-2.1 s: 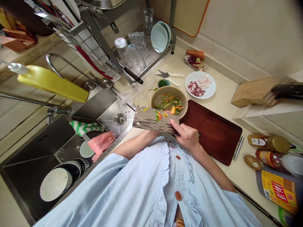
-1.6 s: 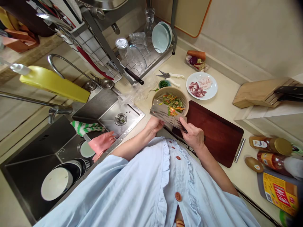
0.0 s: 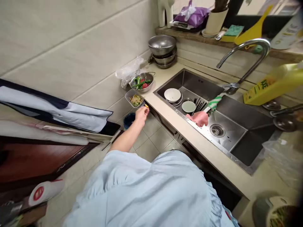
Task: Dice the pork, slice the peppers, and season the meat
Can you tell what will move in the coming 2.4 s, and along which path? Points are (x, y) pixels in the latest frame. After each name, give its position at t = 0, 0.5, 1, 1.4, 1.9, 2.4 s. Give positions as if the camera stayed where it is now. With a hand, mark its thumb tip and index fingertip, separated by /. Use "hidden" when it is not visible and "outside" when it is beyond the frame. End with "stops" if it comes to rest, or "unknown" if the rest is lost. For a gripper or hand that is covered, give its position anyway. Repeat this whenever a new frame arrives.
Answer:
beige colander of sliced peppers: (281, 215) (281, 215) (281, 215) outside outside outside
left hand: (150, 106)/(148, 105) (224, 153)/(230, 149) outside outside outside outside

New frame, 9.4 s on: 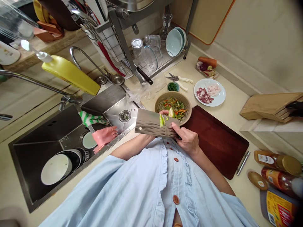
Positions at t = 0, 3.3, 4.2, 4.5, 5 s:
steel cleaver with black handle: (155, 124) (162, 120) (159, 120) (167, 114) (154, 123)
right hand: (176, 133)/(171, 124) (179, 130)/(176, 121) (176, 130)/(173, 121) (181, 127)/(177, 118) (173, 133)/(169, 123)

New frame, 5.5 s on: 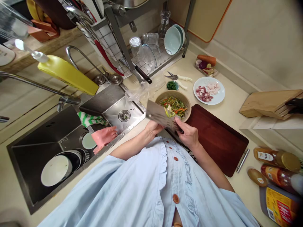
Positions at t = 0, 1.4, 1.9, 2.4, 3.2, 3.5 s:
steel cleaver with black handle: (162, 117) (164, 113) (156, 119) (164, 114) (189, 117) (208, 125)
green pepper: (169, 110) hidden hidden (171, 110) (180, 104) (171, 98)
right hand: (179, 128)/(175, 119) (180, 128)/(177, 118) (175, 130)/(171, 120) (181, 127)/(178, 117) (200, 130)/(196, 119) (216, 145)/(220, 135)

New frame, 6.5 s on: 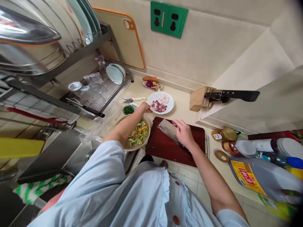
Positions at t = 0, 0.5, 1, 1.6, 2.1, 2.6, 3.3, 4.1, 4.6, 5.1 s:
white plate of diced pork: (161, 103) (161, 103) (159, 99) (181, 143) outside outside outside outside outside outside
right hand: (179, 127)/(171, 122) (157, 106)/(158, 104) unknown

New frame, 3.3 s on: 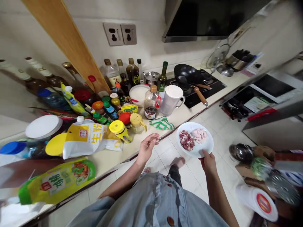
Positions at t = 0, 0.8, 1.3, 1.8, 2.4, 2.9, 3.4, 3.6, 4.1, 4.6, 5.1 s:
white plate of diced pork: (195, 139) (185, 111) (183, 108) (181, 106) stops
glass soy sauce bottle with red handle: (151, 104) (153, 101) (161, 101) (177, 110) (197, 123) (198, 121) (188, 120) (186, 119) (191, 121) (191, 124) (189, 121)
wooden bottle cap: (153, 89) (152, 89) (158, 87) (181, 96) (210, 107) (214, 103) (209, 92) (207, 88) (219, 86) stops
left hand: (156, 139)/(157, 135) (162, 101)/(159, 101) (163, 100)/(161, 105) unknown
right hand: (201, 149)/(201, 149) (194, 112)/(192, 113) unknown

